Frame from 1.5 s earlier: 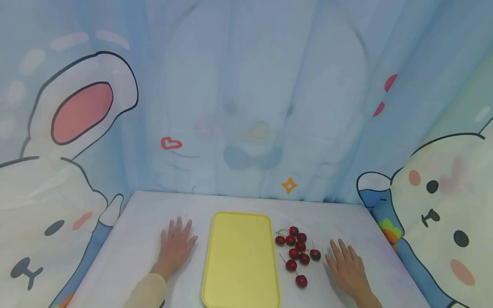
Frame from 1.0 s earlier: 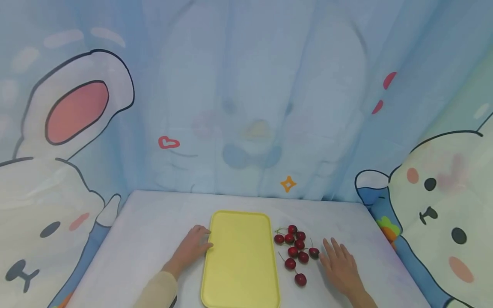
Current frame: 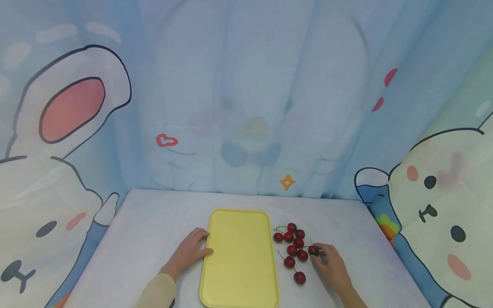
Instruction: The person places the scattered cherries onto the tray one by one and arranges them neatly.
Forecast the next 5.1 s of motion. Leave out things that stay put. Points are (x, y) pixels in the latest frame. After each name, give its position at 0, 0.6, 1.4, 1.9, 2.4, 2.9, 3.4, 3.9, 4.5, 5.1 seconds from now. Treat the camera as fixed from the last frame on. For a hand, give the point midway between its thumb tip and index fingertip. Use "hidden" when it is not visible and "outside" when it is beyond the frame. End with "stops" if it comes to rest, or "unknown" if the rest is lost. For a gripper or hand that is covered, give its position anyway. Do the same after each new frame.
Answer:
dark red cherry: (313, 250) (309, 237) (253, 222) (237, 224) (231, 226) (226, 222) stops
right hand: (325, 248) (320, 234) (266, 219) (249, 222) (244, 222) (240, 219) (240, 218) (257, 220) (289, 242) (307, 262)

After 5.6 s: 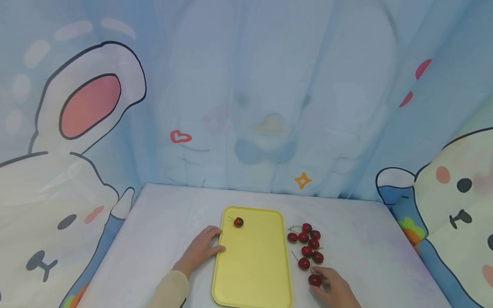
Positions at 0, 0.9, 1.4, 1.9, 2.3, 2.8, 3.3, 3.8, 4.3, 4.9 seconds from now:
dark red cherry: (314, 280) (301, 246) (270, 229) (259, 226) stops
right hand: (322, 275) (312, 243) (284, 226) (272, 222) (269, 220) (271, 220) (293, 231) (324, 254) (336, 254) (329, 250)

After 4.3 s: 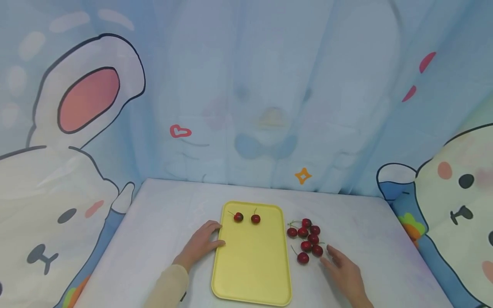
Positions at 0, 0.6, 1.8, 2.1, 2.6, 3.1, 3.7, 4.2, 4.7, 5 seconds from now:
dark red cherry: (317, 251) (317, 249) (275, 221) (271, 221) stops
right hand: (336, 249) (329, 245) (288, 217) (284, 217) unknown

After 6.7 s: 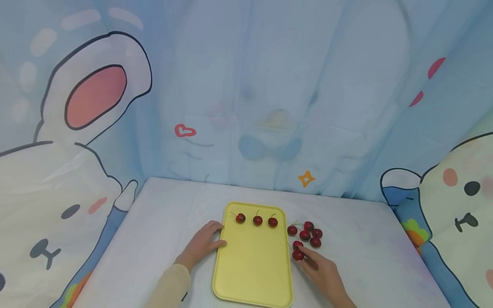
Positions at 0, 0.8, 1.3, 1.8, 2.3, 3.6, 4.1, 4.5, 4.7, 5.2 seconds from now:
dark red cherry: (298, 255) (254, 243) (239, 237) (237, 235) stops
right hand: (309, 251) (268, 239) (254, 234) (251, 233) (251, 232) (310, 237) (335, 243) (332, 240) stops

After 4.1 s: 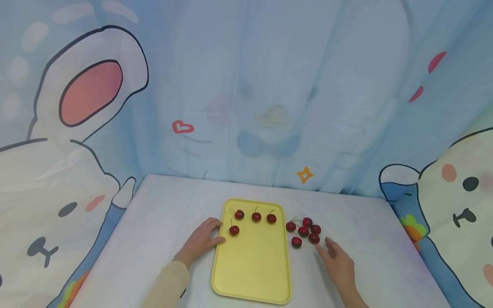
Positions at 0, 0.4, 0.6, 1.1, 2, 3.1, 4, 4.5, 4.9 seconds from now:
dark red cherry: (313, 238) (313, 238) (314, 238) (313, 237) (283, 231) (254, 232) stops
right hand: (333, 239) (331, 236) (331, 235) (328, 234) (296, 228) (268, 229) (303, 226) (334, 233) (330, 226)

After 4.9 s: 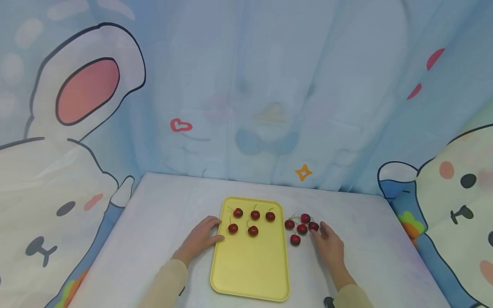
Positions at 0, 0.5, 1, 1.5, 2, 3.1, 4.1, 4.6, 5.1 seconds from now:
dark red cherry: (313, 227) (313, 226) (317, 226) (301, 224) (281, 226) (272, 232) stops
right hand: (329, 223) (325, 220) (329, 220) (312, 217) (292, 221) (281, 226) (316, 229) (320, 228) (315, 223)

